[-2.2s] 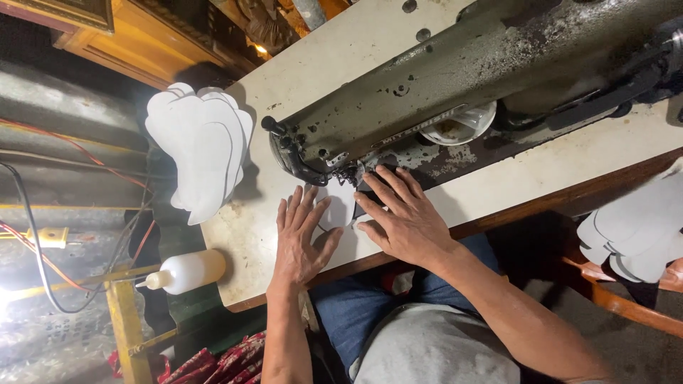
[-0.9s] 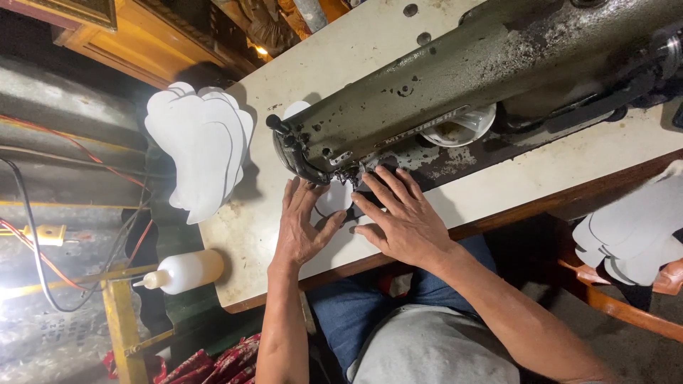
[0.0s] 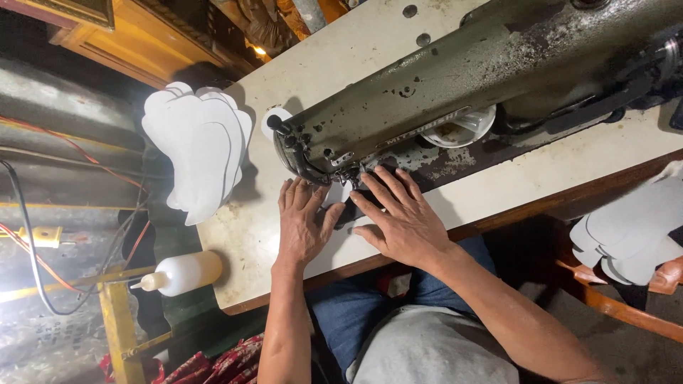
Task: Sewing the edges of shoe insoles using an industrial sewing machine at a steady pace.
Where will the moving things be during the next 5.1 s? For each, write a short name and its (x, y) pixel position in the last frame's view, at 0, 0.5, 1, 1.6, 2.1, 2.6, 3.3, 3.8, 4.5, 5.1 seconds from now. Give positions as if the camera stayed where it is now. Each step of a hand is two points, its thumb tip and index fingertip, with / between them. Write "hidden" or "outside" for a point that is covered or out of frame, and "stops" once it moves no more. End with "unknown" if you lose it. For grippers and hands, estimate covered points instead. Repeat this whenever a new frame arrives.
white fabric insole: (304, 160) (291, 170) (291, 177) (285, 192) (293, 211) (315, 217) (335, 227) (347, 228) (336, 211) (329, 199)
left hand: (344, 206)/(331, 183) (340, 204)/(332, 184) (342, 208)/(332, 184) (342, 211)/(323, 188) (343, 216)/(327, 192) (343, 237)/(322, 208) (366, 289)/(352, 264) (373, 288)/(368, 272) unknown
right hand: (355, 231)/(351, 196) (355, 230)/(350, 194) (355, 230)/(349, 194) (353, 229)/(350, 193) (353, 228)/(350, 192) (355, 230)/(352, 193) (358, 226)/(354, 194) (365, 219)/(360, 198) (404, 254)/(401, 234) (552, 258)/(566, 240)

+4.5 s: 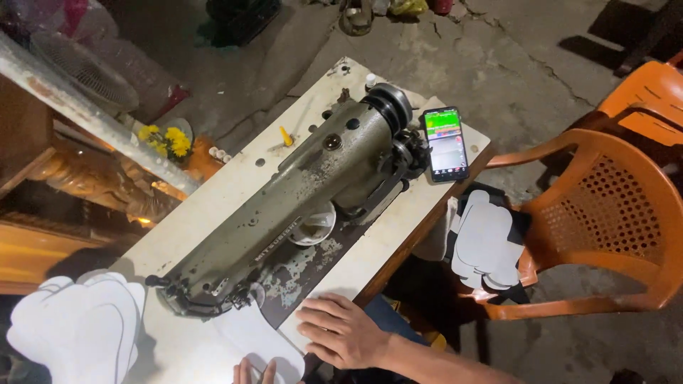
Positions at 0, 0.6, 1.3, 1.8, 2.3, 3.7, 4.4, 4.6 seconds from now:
white fabric insole: (245, 338) (238, 330) (242, 327) (238, 325) (229, 323) (221, 307) (212, 301) (209, 297)
white fabric insole: hidden hidden hidden hidden hidden (488, 232) (447, 238) (352, 323)
right hand: (305, 346)/(298, 329) (435, 294)/(436, 276) (464, 259)/(483, 243) (472, 256)/(483, 242) (448, 269)/(456, 279) (492, 249)/(499, 251) (449, 263)/(456, 259) (390, 333)/(385, 307)

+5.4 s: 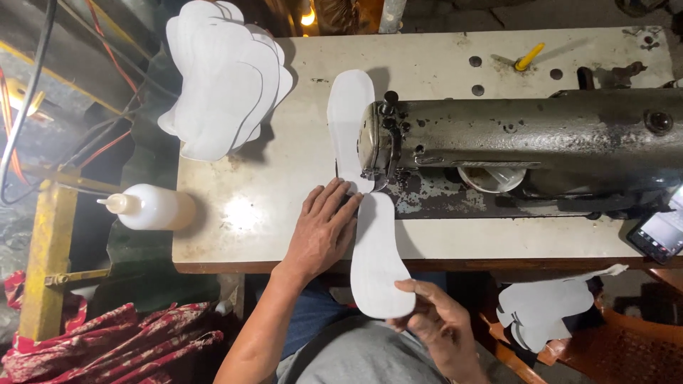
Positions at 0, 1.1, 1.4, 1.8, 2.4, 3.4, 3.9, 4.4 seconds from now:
white fabric insole: (348, 130) (350, 116) (349, 110) (347, 101) (317, 111) (243, 107) (237, 101) (237, 101)
white fabric insole: (378, 257) (373, 244) (372, 238) (369, 236) (359, 227) (371, 228) (369, 220) (382, 225)
left hand: (352, 217)/(361, 196) (354, 201)/(359, 180) (353, 196)/(357, 176) (356, 191)/(357, 170) (331, 173)/(315, 154) (211, 140)/(211, 101) unknown
right hand: (412, 315)/(399, 286) (386, 256)/(373, 238) (383, 251)/(371, 234) (381, 242)/(368, 229) (384, 235)/(364, 223) (383, 261)/(376, 227) (380, 270)/(375, 217) (390, 287)/(383, 231)

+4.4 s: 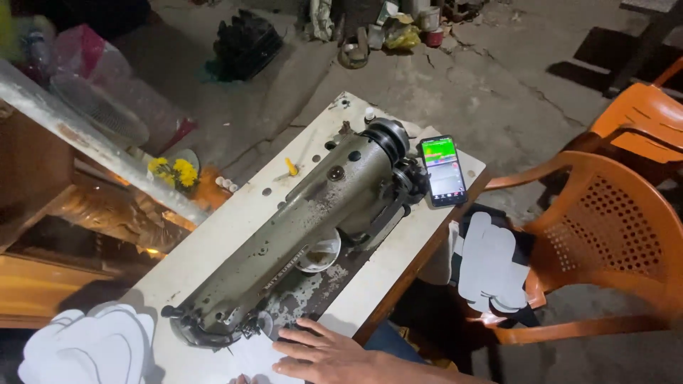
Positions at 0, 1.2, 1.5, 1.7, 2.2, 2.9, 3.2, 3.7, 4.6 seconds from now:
white fabric insole: (261, 365) (261, 364) (261, 363) (258, 359) (256, 349) (236, 323) (230, 317) (224, 315) (202, 336)
right hand: outside/(270, 366) (279, 373)/(272, 342) (281, 377)/(268, 338) (279, 376)/(267, 338) (275, 366)/(269, 337) (271, 372)/(265, 343) stops

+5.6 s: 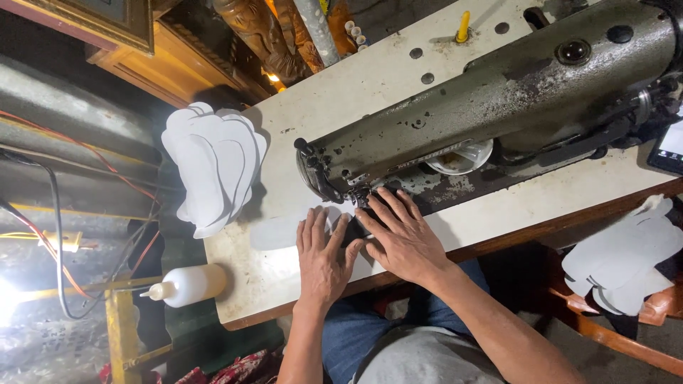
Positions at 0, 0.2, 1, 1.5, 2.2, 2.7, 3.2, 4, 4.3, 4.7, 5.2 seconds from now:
white fabric insole: (299, 229) (301, 236) (332, 234) (340, 236) (343, 235) (344, 229) (342, 223) (340, 214) (338, 210) (332, 199) (323, 180)
left hand: (363, 241)/(347, 217) (363, 242)/(348, 217) (359, 261)/(345, 229) (358, 286)/(343, 258) (348, 278)/(346, 260) (353, 270)/(348, 246) (359, 258)/(343, 225) (355, 243)/(340, 213) (353, 237)/(337, 208) (349, 230)/(335, 201) (345, 221)/(332, 194)

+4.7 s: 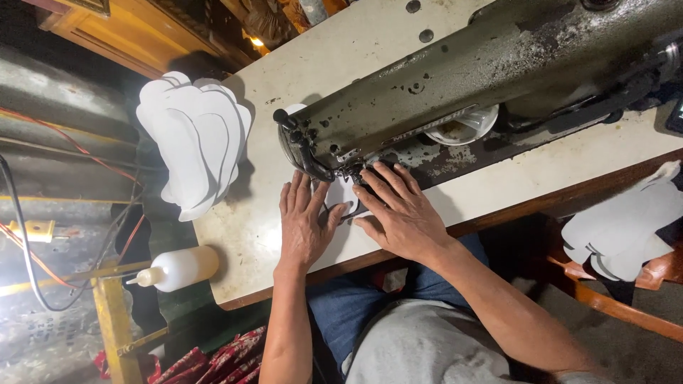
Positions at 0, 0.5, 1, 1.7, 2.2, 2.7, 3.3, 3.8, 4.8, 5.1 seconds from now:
white fabric insole: (326, 176) (315, 155) (306, 147) (283, 181) (292, 220) (317, 222) (356, 226) (356, 211) (355, 209) (350, 205)
left hand: (345, 208)/(329, 178) (340, 198)/(326, 170) (335, 191)/(326, 169) (337, 204)/(323, 179) (349, 214)/(330, 190) (357, 223)/(340, 199) (365, 237)/(352, 213) (378, 262)/(359, 222) (377, 253)/(357, 217) (376, 249)/(353, 213)
right hand: (356, 220)/(353, 190) (356, 221)/(353, 189) (353, 222)/(350, 186) (352, 221)/(351, 185) (356, 220)/(350, 186) (361, 218)/(351, 188) (371, 213)/(359, 194) (379, 208)/(363, 188) stops

